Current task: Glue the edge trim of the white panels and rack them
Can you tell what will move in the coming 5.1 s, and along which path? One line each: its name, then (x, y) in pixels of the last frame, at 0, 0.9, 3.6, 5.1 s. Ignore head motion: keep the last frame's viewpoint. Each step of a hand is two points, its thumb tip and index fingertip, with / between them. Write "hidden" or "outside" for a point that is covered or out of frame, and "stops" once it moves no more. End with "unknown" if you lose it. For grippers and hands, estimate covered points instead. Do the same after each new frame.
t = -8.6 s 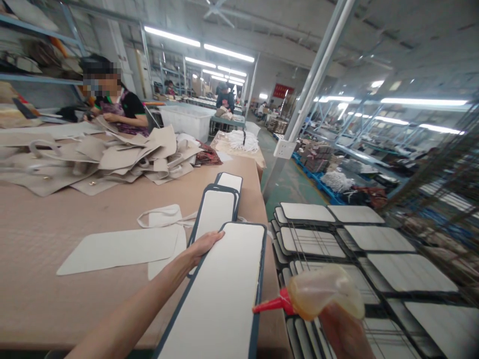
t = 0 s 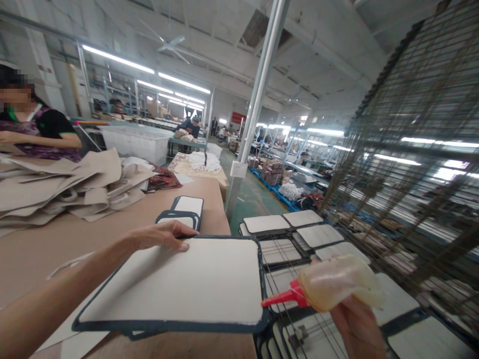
glue squeeze bottle with red nozzle: (332, 284) (327, 286) hidden (277, 296)
white panel with dark edge trim: (183, 283) (190, 276) (191, 283) (208, 259)
left hand: (190, 250)/(204, 247) (191, 250)/(203, 245) (199, 246)/(201, 249) (211, 234)/(209, 233)
right hand: (335, 282)/(339, 257) (329, 288)/(340, 281) unknown

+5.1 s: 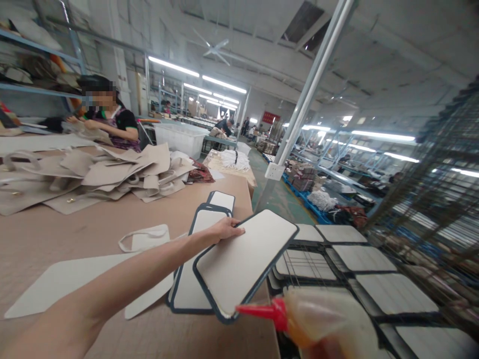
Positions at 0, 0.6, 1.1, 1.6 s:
glue squeeze bottle with red nozzle: (320, 319) (342, 278) (355, 308) (394, 341)
white panel with dark edge trim: (245, 259) (263, 269) (278, 269) (296, 286)
left hand: (250, 235)/(246, 233) (262, 244)/(267, 246) (267, 255)/(283, 250) (285, 269)/(300, 262)
right hand: (328, 320)/(327, 308) (348, 281)/(365, 284) (365, 307)/(390, 317) (412, 353)/outside

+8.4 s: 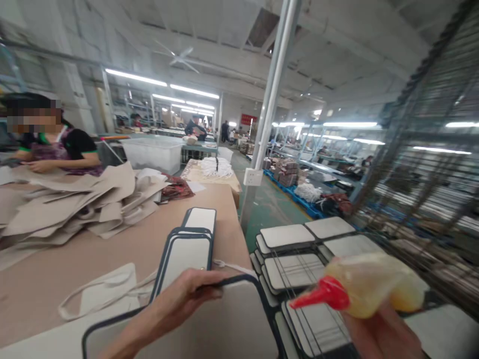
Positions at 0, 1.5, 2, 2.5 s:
glue squeeze bottle with red nozzle: (367, 285) (378, 295) (384, 301) (392, 308)
white panel with dark edge trim: (193, 331) outside outside outside
left hand: (221, 292)/(230, 293) outside outside outside
right hand: (374, 283)/(360, 262) (413, 313)/(370, 259) (424, 323)/(362, 255) (434, 324)/(366, 260)

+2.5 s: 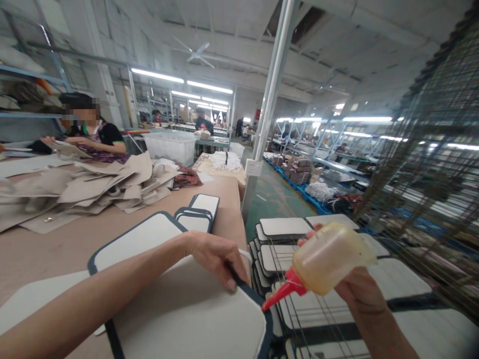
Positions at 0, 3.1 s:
glue squeeze bottle with red nozzle: (328, 258) (321, 298)
white panel with dark edge trim: (177, 297) (170, 278)
left hand: (238, 304)/(247, 308) (203, 227)/(211, 228)
right hand: (347, 263)/(321, 228) (323, 301)/(338, 277)

